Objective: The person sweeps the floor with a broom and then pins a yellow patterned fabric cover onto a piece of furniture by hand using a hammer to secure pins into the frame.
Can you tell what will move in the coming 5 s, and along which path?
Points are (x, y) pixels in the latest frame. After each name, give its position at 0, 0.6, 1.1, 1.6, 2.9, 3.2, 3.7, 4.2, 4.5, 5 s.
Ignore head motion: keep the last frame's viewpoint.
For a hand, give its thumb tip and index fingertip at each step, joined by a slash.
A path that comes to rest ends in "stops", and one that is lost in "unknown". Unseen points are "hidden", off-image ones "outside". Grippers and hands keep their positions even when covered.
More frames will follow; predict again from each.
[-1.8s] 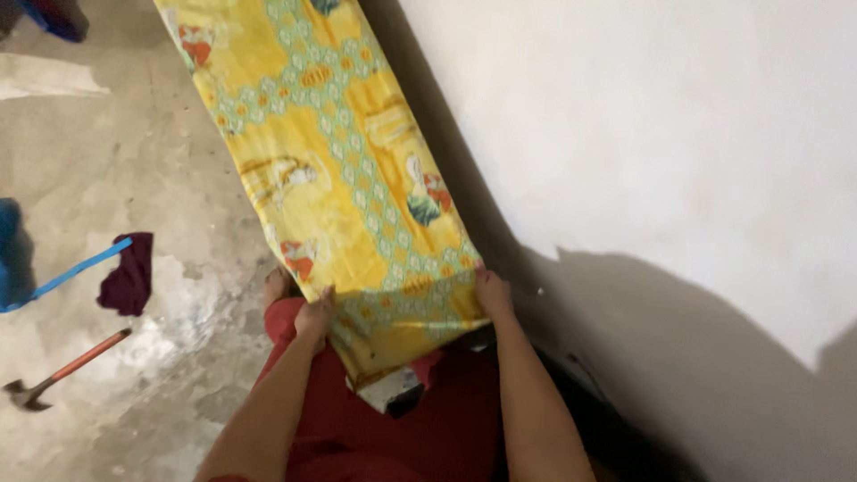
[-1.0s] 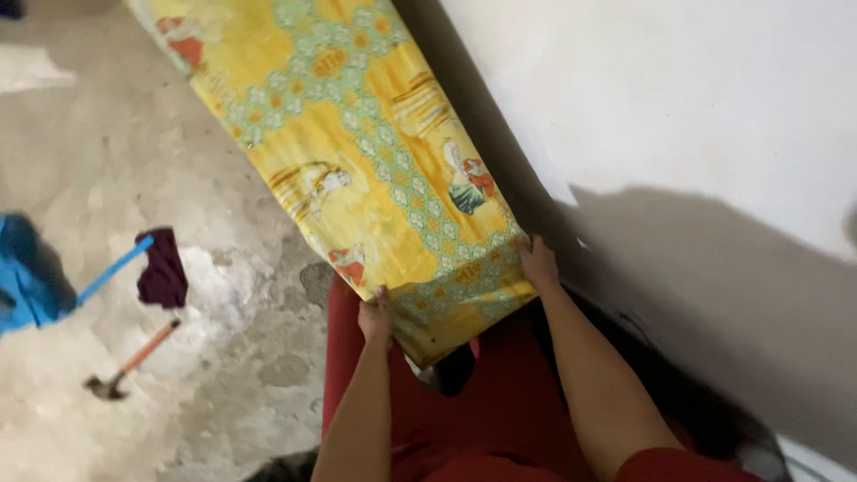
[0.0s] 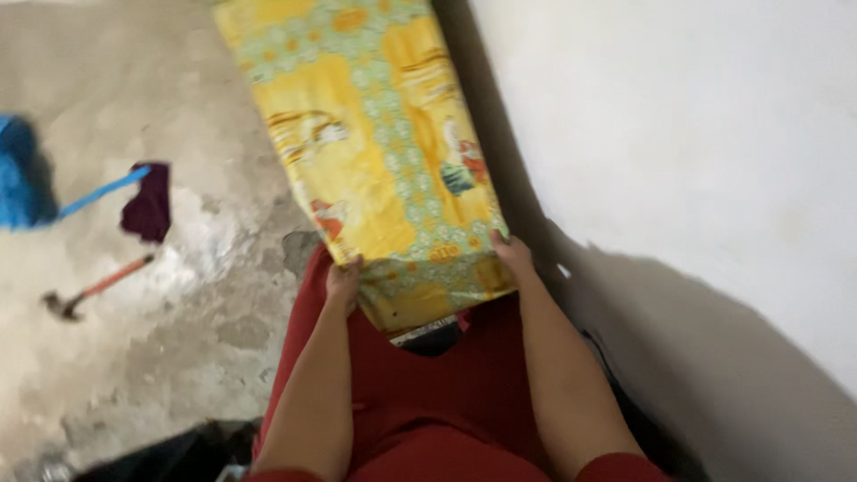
bench with yellow patterned cover: (368, 107) (360, 104) (361, 106) (336, 52) (304, 38) (309, 44) (336, 47) (338, 39) (334, 44) (354, 38)
left hand: (358, 253)/(358, 258) (367, 254)/(365, 263) (364, 266)/(366, 274) (326, 166)/(276, 133) (236, 201)/(237, 164) (243, 142)/(253, 105) (281, 148)/(290, 115) (309, 160)/(314, 120) (260, 132)/(268, 93) (45, 53)/(60, 34)
right hand: (487, 228)/(505, 234) (497, 229)/(516, 237) (496, 237)/(510, 252) (451, 206)/(470, 185) (304, 257)/(321, 236) (294, 177)/(323, 159) (320, 210)/(331, 207) (330, 211)/(354, 184) (304, 184)/(328, 156) (194, 88)/(205, 54)

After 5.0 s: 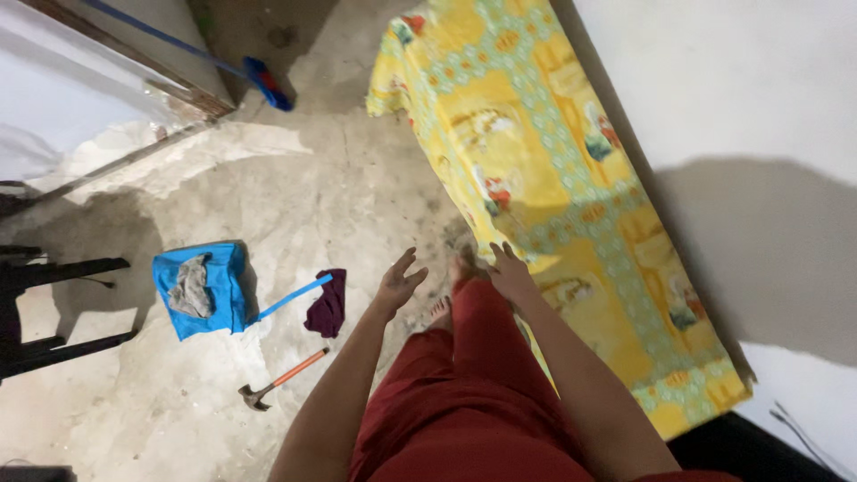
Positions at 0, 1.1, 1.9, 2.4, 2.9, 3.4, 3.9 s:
blue broom: (188, 50) (188, 50) (157, 45) (232, 155) stops
left hand: (427, 271)/(414, 247) (374, 90)/(376, 80) (95, 27)/(94, 30) (159, 116)/(164, 91) (154, 158)/(158, 143) (149, 200)/(140, 194) (170, 211)/(166, 222)
right hand: (490, 270)/(493, 243) (429, 115)/(432, 123) (219, 15)/(221, 12) (186, 102)/(190, 100) (123, 109)/(128, 110) (54, 189)/(54, 188) (198, 216)/(192, 213)

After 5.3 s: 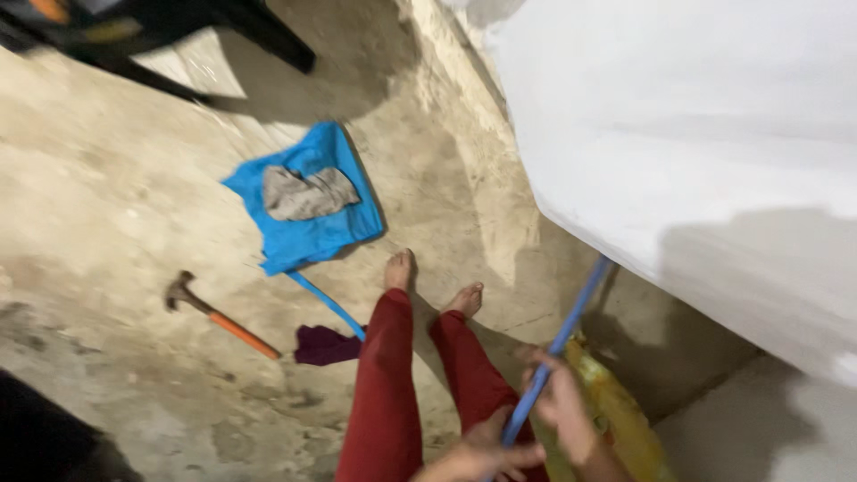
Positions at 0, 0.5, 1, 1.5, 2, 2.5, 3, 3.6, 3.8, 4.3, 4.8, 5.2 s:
blue broom: (562, 337) (409, 295) (568, 314) (457, 415) outside (518, 342) (425, 470) (591, 351) (606, 395) (579, 342) (605, 295) (589, 431)
left hand: (517, 452)/(502, 408) (430, 477)/(420, 425) outside/(493, 461) outside outside (559, 465)/(560, 449) (537, 463)/(536, 448) (606, 439)/(602, 429) (631, 437)/(624, 425) (707, 403)/(693, 391) (709, 383)/(695, 372) (745, 423)/(722, 405)
right hand: (541, 349)/(541, 350) (421, 417)/(413, 392) (585, 395)/(581, 392) outside outside outside outside outside outside (657, 465)/(645, 447) (729, 430)/(718, 416) outside/(670, 481)

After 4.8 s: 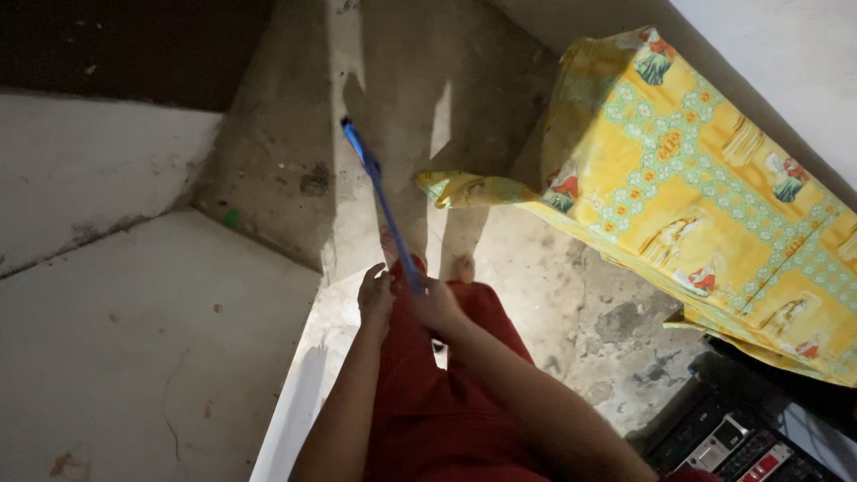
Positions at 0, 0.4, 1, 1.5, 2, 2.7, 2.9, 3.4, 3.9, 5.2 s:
blue broom: (386, 208) (544, 122) (539, 47) (436, 30) (365, 50) outside outside (423, 34) (366, 89) (389, 222)
left hand: (388, 273)/(388, 264) (405, 256)/(404, 248) (423, 217)/(424, 210) (412, 199)/(414, 196) (410, 206)/(408, 198) (410, 200)/(406, 193) (410, 201)/(404, 194) (417, 221)/(412, 214) (436, 228)/(427, 218) (453, 323)/(443, 310)
right hand: (410, 291)/(405, 287) (531, 160)/(528, 164) (495, 169)/(494, 164) (459, 142)/(452, 128) (437, 117)/(416, 95) (395, 40)/(392, 15) (439, 54)/(434, 35) (513, 111)/(508, 111) (404, 142)/(411, 143) (484, 211)/(495, 207)

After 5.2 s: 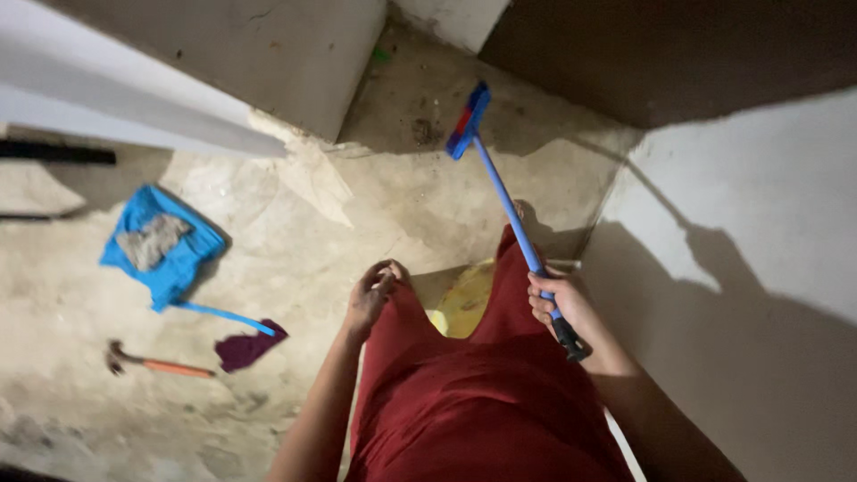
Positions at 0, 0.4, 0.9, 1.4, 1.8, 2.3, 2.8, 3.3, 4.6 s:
blue broom: (506, 204) (528, 149) (483, 279) (503, 149) (518, 202) (548, 242) (532, 206) (496, 104) (400, 327)
left hand: (389, 273)/(391, 263) (468, 241)/(463, 233) (516, 270)/(505, 271) (529, 257)/(516, 256) (534, 243)/(530, 241) (585, 211)/(563, 227) (553, 219)/(531, 231) (533, 245)/(516, 256) (483, 320)/(481, 316)
right hand: (531, 274)/(535, 281) (595, 206)/(578, 195) (528, 273)/(517, 280) (567, 147)/(559, 142) (569, 184)/(567, 186) (614, 226)/(611, 223) (618, 205)/(615, 200) (545, 115)/(539, 115) (447, 301)/(445, 299)

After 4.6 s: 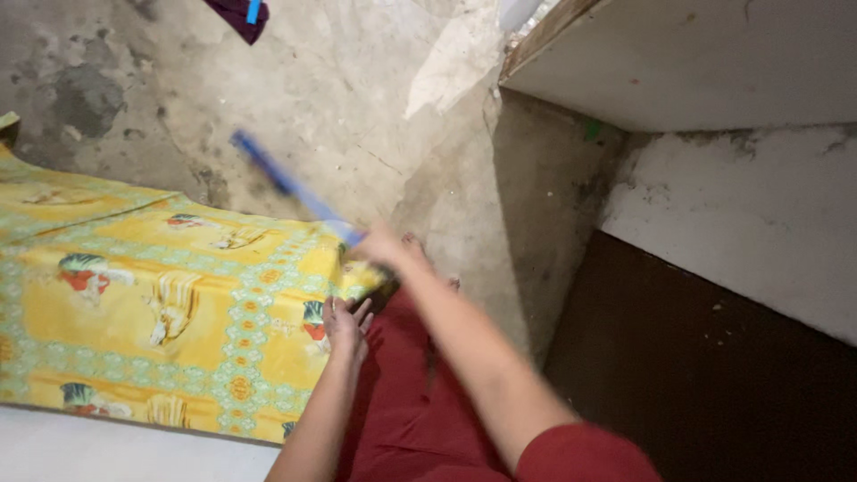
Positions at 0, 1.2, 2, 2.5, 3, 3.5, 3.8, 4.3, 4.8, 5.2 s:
blue broom: (308, 201) (508, 46) (535, 216) (602, 195) (513, 268) (448, 418) (498, 324) (412, 425) (547, 315) (498, 276)
left hand: (340, 298)/(342, 293) (448, 282)/(441, 269) (455, 283)/(449, 268) (465, 282)/(458, 265) (493, 304)/(479, 287) (469, 412)/(452, 400) (476, 423)/(461, 409) (451, 430)/(443, 425) (466, 409)/(456, 399) (481, 353)/(464, 340)
right hand: (354, 253)/(354, 249) (506, 92)/(499, 101) (555, 304)/(554, 290) (636, 244)/(630, 245) (574, 339)/(559, 304) (496, 429)/(481, 413) (567, 340)/(559, 339) (450, 436)/(454, 427) (611, 333)/(604, 330) (576, 324)/(564, 296)

